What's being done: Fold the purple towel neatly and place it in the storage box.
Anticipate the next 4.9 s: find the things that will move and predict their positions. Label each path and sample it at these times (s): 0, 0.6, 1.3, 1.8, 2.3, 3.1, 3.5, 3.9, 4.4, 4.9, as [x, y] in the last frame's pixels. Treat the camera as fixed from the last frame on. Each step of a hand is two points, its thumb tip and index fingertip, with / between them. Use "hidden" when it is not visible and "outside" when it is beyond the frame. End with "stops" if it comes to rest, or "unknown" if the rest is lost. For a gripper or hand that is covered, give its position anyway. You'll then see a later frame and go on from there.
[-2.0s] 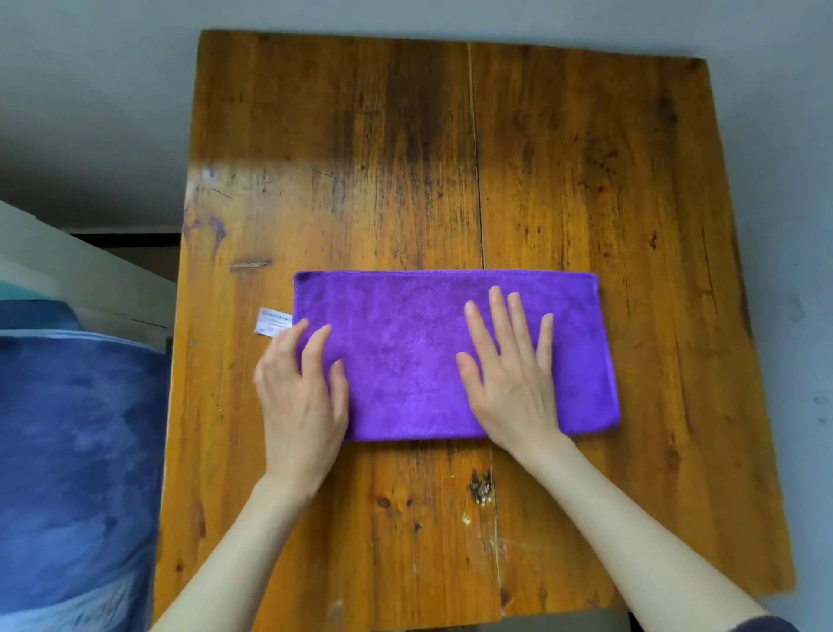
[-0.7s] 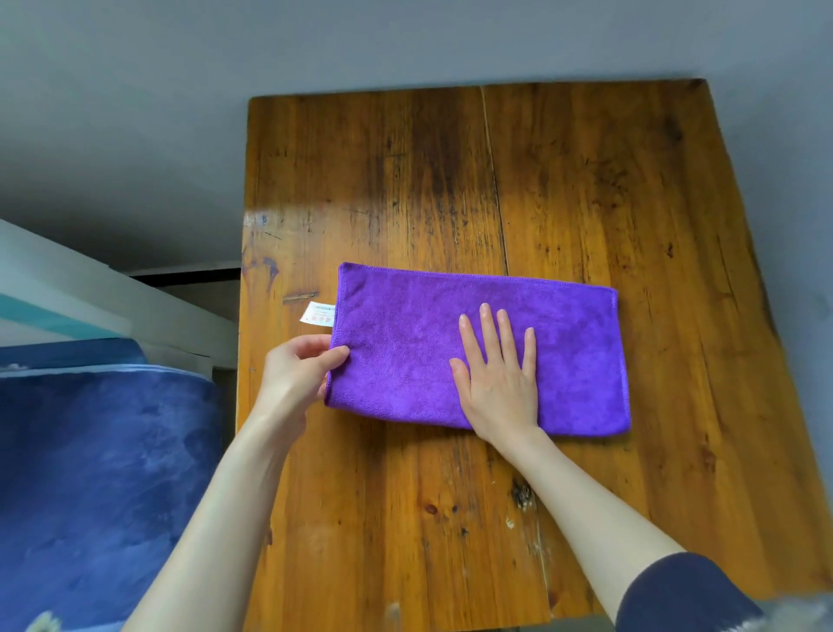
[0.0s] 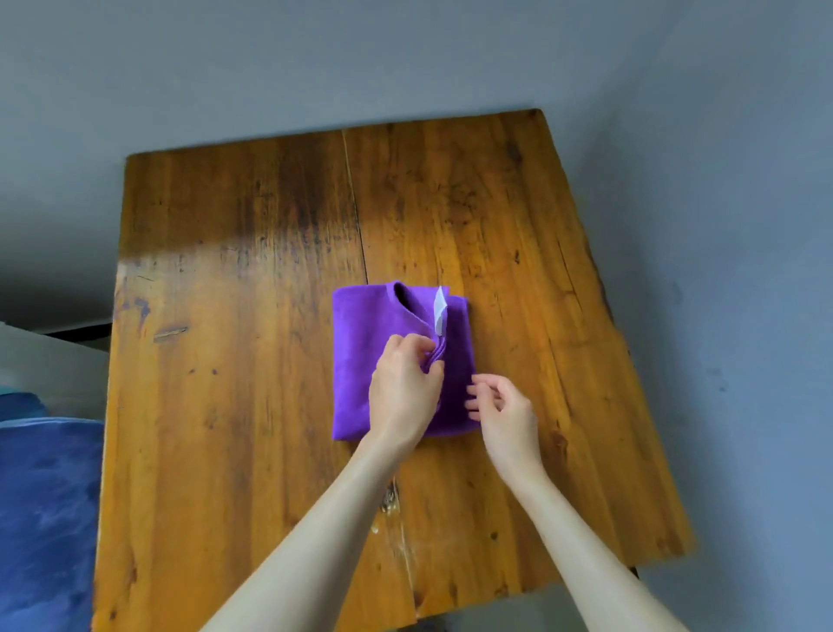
purple towel: [388, 352] [402, 355] [408, 360] [412, 360] [414, 364] [410, 365] [412, 367] [401, 393] [331, 427] outside
left hand: [433, 355]/[430, 343] [415, 380]/[425, 366] [411, 423]/[403, 381] [396, 363]/[398, 315] [393, 355]/[400, 312] [342, 359]/[329, 333] [358, 356]/[342, 342] [341, 392]/[337, 374] [240, 467]/[228, 441] outside
right hand: [483, 385]/[470, 375] [464, 378]/[461, 383] [460, 394]/[470, 385] [429, 349]/[437, 311] [435, 348]/[441, 311] [476, 365]/[484, 361] [455, 360]/[461, 361] [441, 377]/[459, 365] [376, 405]/[374, 385] outside

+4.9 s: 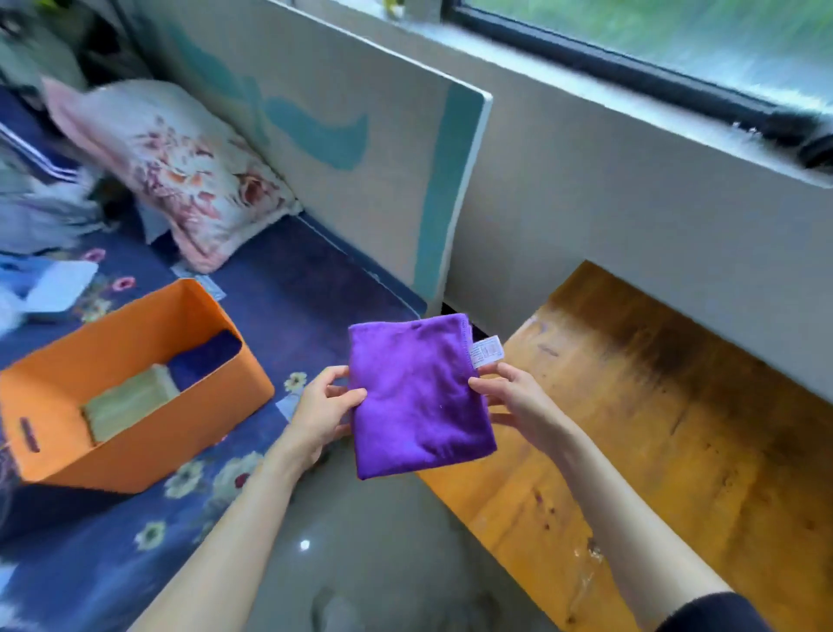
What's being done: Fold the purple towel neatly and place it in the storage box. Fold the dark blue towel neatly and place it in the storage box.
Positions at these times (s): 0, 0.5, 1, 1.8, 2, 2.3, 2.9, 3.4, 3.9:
purple towel: [416, 395] [195, 411] [176, 365] [226, 382] [229, 384] [225, 380] [237, 390] stops
left hand: [365, 391]/[363, 374] [89, 428]/[85, 413] [98, 364]/[87, 358] [174, 376]/[171, 376] [174, 378]/[170, 378] [184, 391]/[171, 368] [210, 393]/[183, 358] [155, 363]/[141, 340] [126, 270]/[133, 259]
right hand: [469, 382]/[470, 376] [201, 379]/[202, 372] [175, 324]/[174, 318] [217, 344]/[226, 336] [220, 347]/[232, 339] [210, 361]/[210, 334] [226, 383]/[210, 346] [182, 344]/[178, 323] [175, 247]/[184, 223]

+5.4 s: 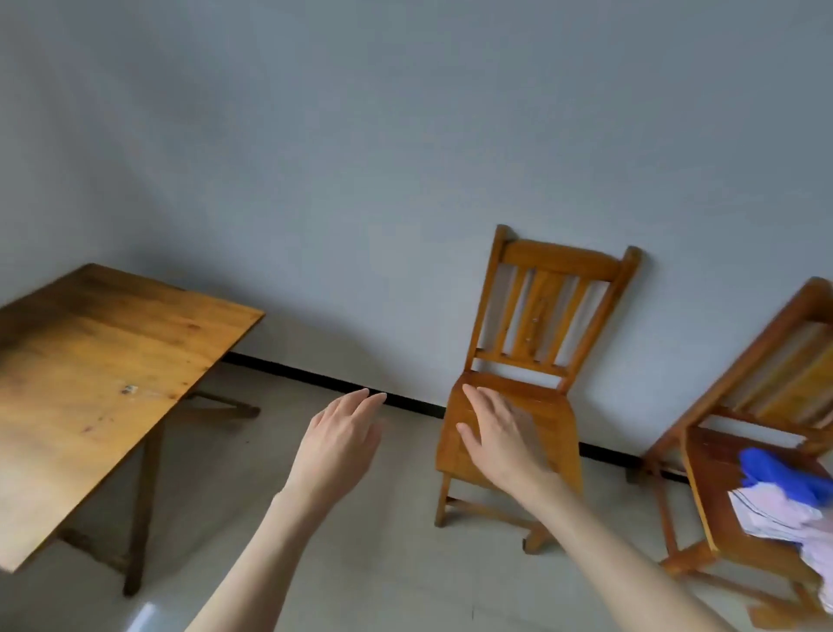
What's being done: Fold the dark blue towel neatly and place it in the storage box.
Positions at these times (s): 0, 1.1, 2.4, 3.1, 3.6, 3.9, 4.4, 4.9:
dark blue towel: [784, 477] [784, 477] [802, 471] outside outside outside outside [768, 335]
left hand: [377, 421]/[380, 404] [769, 409]/[768, 406] [815, 480]/[808, 478] outside outside outside outside [798, 284]/[797, 282]
right hand: [458, 416]/[464, 377] outside [816, 499]/[809, 484] outside outside outside outside outside

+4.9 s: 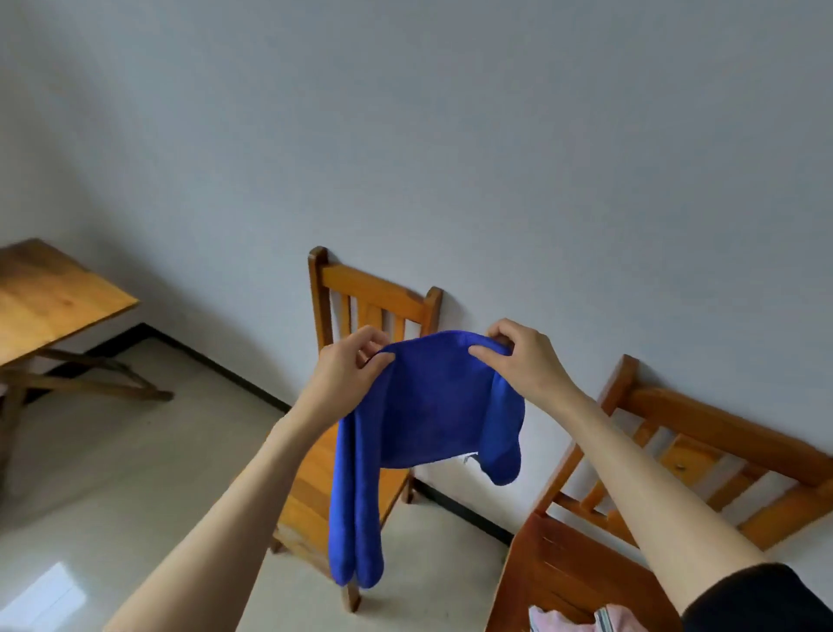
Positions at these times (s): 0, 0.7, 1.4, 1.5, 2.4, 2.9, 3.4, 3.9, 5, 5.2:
dark blue towel: [427, 407] outside outside outside outside outside outside outside outside outside
left hand: [391, 346]/[394, 343] outside outside outside outside outside outside outside outside outside
right hand: [471, 347]/[484, 352] [8, 310]/[9, 319] outside outside outside outside/[4, 244] [5, 258]/[14, 260] outside outside outside

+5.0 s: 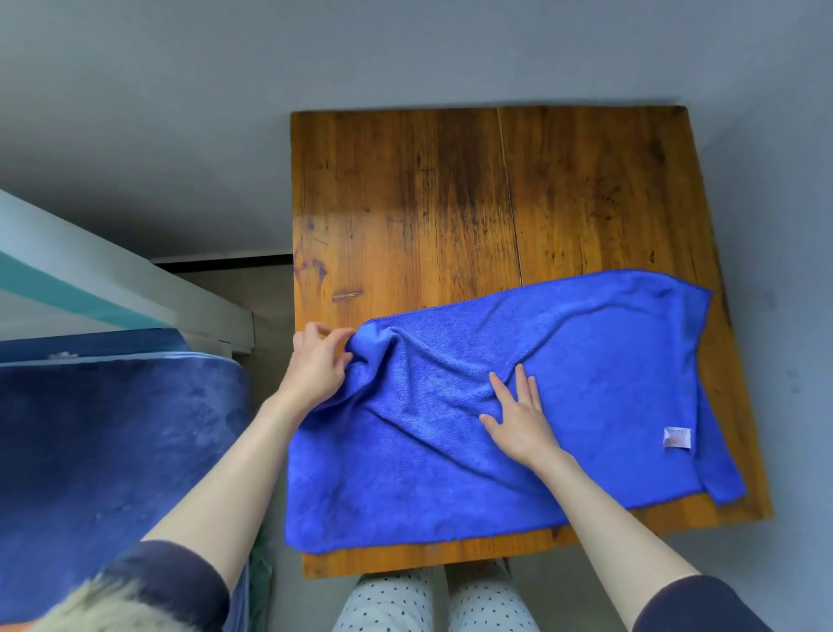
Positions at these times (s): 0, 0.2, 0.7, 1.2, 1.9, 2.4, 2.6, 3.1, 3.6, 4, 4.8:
dark blue towel: [510, 407] [510, 405] [488, 413] [490, 391] [496, 389] [541, 392] [544, 387] [571, 389] [561, 384] [542, 382] [547, 377]
left hand: [345, 351]/[350, 331] [345, 336]/[347, 341] [381, 358]/[375, 320] [406, 341]/[385, 282] [591, 425]/[580, 379] [637, 424]/[645, 373] [656, 433]/[667, 375] [708, 390]/[710, 361] [691, 421]/[686, 428] [675, 421]/[662, 434] [688, 399]/[667, 418]
right hand: [483, 411]/[493, 366] [485, 409]/[493, 366] [488, 347]/[499, 313] [481, 319]/[503, 274] [648, 423]/[652, 397] [761, 412]/[752, 405] [750, 419]/[752, 414] [785, 402]/[791, 404] [757, 360]/[746, 382] [734, 292]/[751, 311] [804, 276]/[798, 273]

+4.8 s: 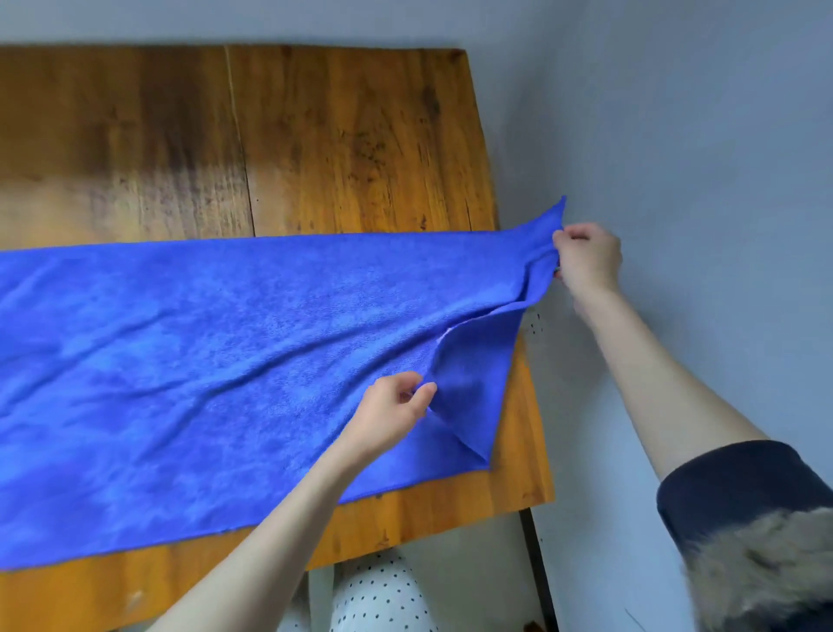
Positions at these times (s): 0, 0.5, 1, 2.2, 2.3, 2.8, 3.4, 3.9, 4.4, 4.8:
dark blue towel: [260, 375] [146, 417] [100, 423] [253, 407] [263, 411] [270, 413] [224, 407] [261, 394] stops
left hand: [432, 384]/[408, 409] [85, 459]/[55, 489] outside [136, 328]/[144, 311] [144, 318]/[158, 301] [127, 302]/[126, 305] [10, 298]/[14, 305] [75, 277]/[80, 278] [93, 291]/[79, 284] [91, 297]/[87, 291]
right hand: [557, 234]/[552, 231] [302, 200]/[299, 201] [28, 243]/[28, 235] [347, 385]/[366, 383] [356, 367]/[371, 384] [378, 272]/[384, 254] [375, 220]/[372, 217] [351, 212]/[352, 212] [340, 225]/[346, 214] [338, 222]/[344, 214]

